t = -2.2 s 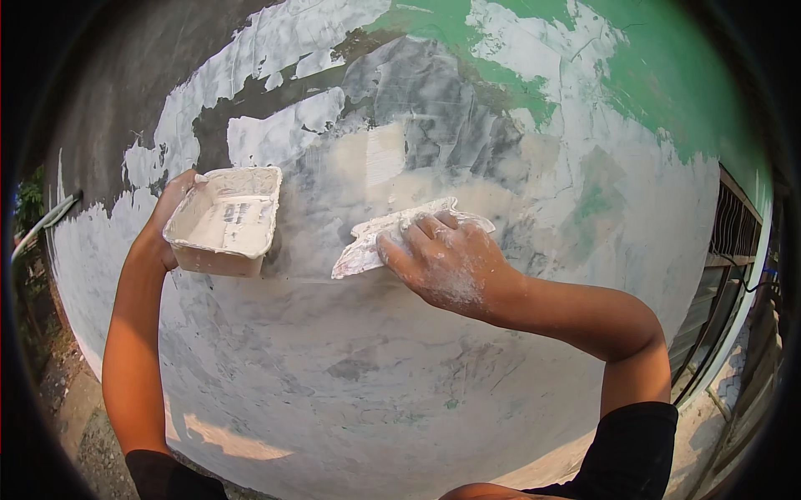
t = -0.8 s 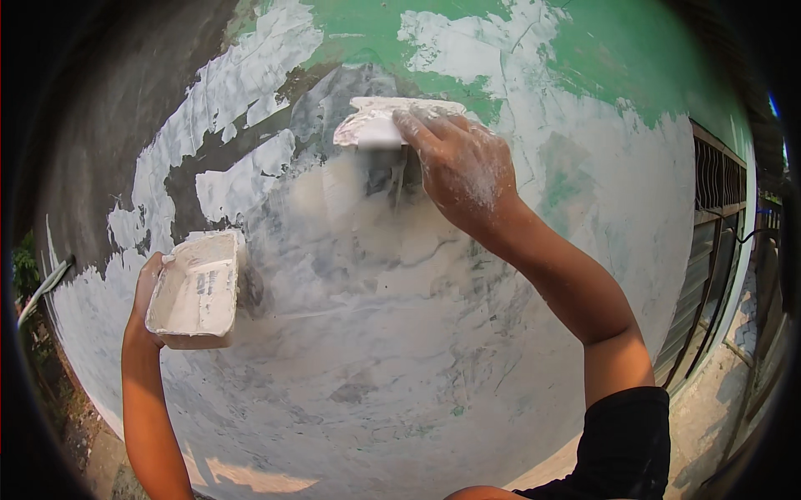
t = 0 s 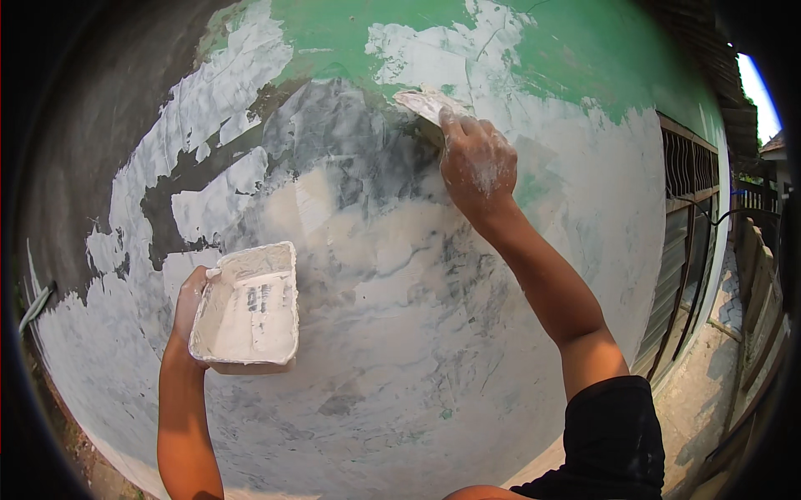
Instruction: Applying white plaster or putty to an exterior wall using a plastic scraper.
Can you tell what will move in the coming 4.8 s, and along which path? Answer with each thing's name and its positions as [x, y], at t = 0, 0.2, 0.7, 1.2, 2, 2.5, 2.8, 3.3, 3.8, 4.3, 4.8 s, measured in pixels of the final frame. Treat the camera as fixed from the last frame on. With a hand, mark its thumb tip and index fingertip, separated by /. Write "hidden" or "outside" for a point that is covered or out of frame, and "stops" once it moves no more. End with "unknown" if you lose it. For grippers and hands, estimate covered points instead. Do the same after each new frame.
rectangular plastic plaster tub: [248, 307] [243, 361] [290, 457] [290, 474] [292, 485] [306, 489] [304, 486] [293, 484] [301, 485] [303, 488] [294, 489]
plaster-coated plastic scraper: [437, 110] [360, 298] [352, 362] [319, 420] [304, 437] [293, 439] [299, 433] [295, 452] [283, 458] [293, 468] [298, 462]
left hand: [205, 271]/[234, 276] [213, 324]/[240, 324] [249, 467]/[258, 450] [259, 490]/[250, 483] [272, 498]/[255, 492] [280, 495]/[263, 485] [273, 492]/[263, 483] [254, 493]/[253, 485] [259, 485]/[259, 478] [260, 488]/[257, 480] [256, 493]/[254, 482]
right hand: [451, 141]/[443, 117] [389, 309]/[374, 287] [360, 354]/[353, 347] [326, 419]/[313, 401] [308, 446]/[314, 407] [301, 452]/[290, 424] [304, 437]/[303, 413] [307, 443]/[298, 430] [288, 458]/[277, 439] [279, 468]/[274, 456] [285, 452]/[286, 441]

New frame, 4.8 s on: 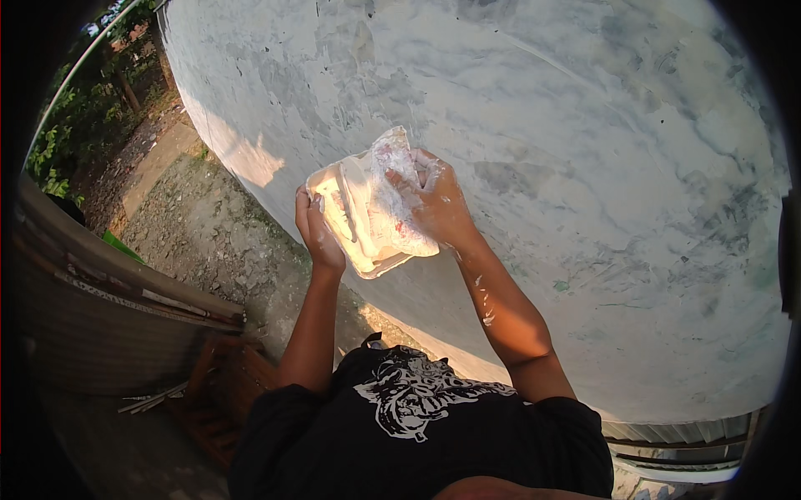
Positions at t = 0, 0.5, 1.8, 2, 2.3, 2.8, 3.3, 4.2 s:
rectangular plastic plaster tub: [360, 219] [351, 214] outside outside [423, 6] [409, 7] [403, 17] [392, 42]
plaster-coated plastic scraper: [393, 195] [411, 177] hidden hidden outside hidden hidden hidden
left hand: [316, 197]/[324, 184] [296, 195]/[307, 179] outside outside outside outside outside outside/[379, 0]
right hand: [391, 175]/[401, 164] [412, 163]/[410, 153] unknown

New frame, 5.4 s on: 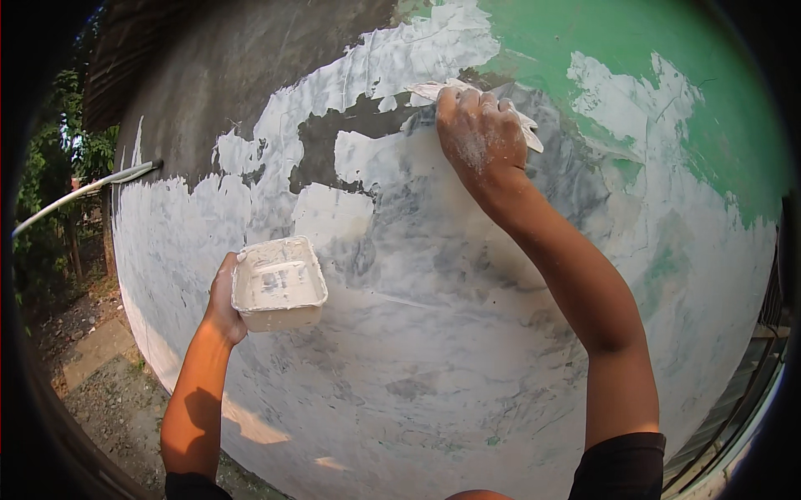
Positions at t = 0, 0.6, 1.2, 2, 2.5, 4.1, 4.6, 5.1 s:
rectangular plastic plaster tub: [279, 282] [234, 307] [231, 311] [237, 318] [230, 325] [266, 296] [254, 342] [256, 390]
plaster-coated plastic scraper: [478, 105] [343, 167] [343, 172] [377, 199] [359, 161] [343, 185] [316, 251] [314, 336]
left hand: [241, 255]/[269, 252] [196, 284]/[223, 282] [192, 290]/[218, 286] [194, 294]/[225, 291] [193, 301]/[222, 298] [227, 271]/[251, 269] [206, 323]/[227, 317] [203, 382]/[212, 376]
right hand: [454, 119]/[456, 124] [331, 199]/[336, 198] [332, 207]/[336, 203] [360, 251]/[353, 225] [347, 195]/[349, 194] [333, 202]/[335, 193] [328, 236]/[319, 234] [326, 344]/[315, 338]

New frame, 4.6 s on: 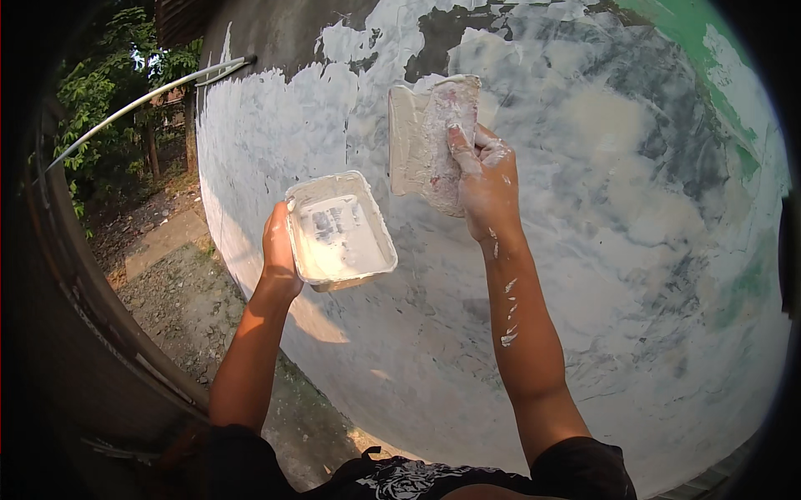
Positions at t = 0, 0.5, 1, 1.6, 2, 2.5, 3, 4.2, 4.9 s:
rectangular plastic plaster tub: [340, 230] [330, 280] [339, 308] [336, 309] [332, 307] [329, 309] [330, 311] [310, 308] [323, 326]
plaster-coated plastic scraper: [434, 141] [409, 233] [389, 291] [386, 309] [385, 313] [382, 314] [383, 325] [373, 323] [397, 304]
left hand: [291, 204]/[317, 200] [274, 264]/[286, 259] [290, 295]/[298, 284] [290, 296]/[296, 283] [280, 290]/[286, 276] [278, 291]/[287, 278] [279, 293]/[287, 279] [265, 297]/[272, 284] [280, 312]/[283, 297]
right hand: [451, 128]/[439, 126] [421, 243]/[410, 235] [396, 304]/[402, 325] [387, 331]/[380, 303] [384, 326]/[381, 303] [387, 333]/[383, 314] [387, 348]/[380, 318] [382, 332]/[376, 316] [417, 281]/[383, 276]

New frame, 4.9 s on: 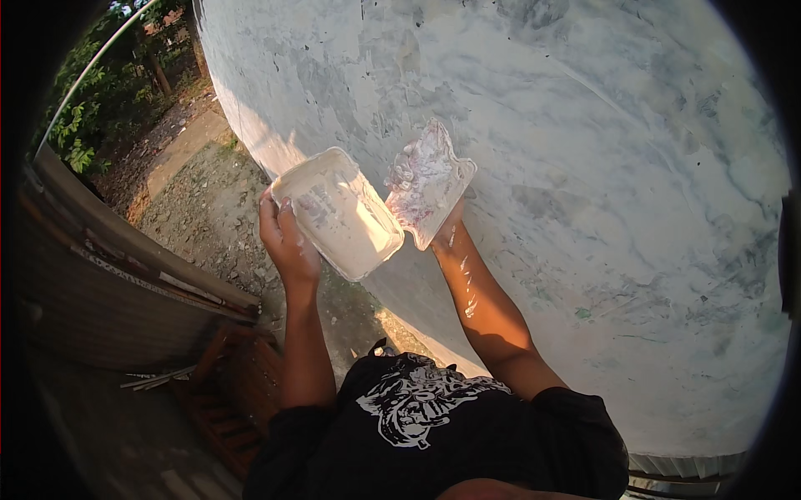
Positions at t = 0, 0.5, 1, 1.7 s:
rectangular plastic plaster tub: [337, 212] [348, 217] [353, 220] [324, 225]
plaster-coated plastic scraper: [428, 184] [407, 192] [398, 196] [394, 166]
left hand: [282, 202]/[287, 184] [294, 202]/[299, 180] [298, 193]/[306, 170] [283, 194]/[289, 184]
right hand: [453, 156]/[410, 148] [416, 164]/[384, 160] [405, 183]/[382, 174] [420, 164]/[409, 143]

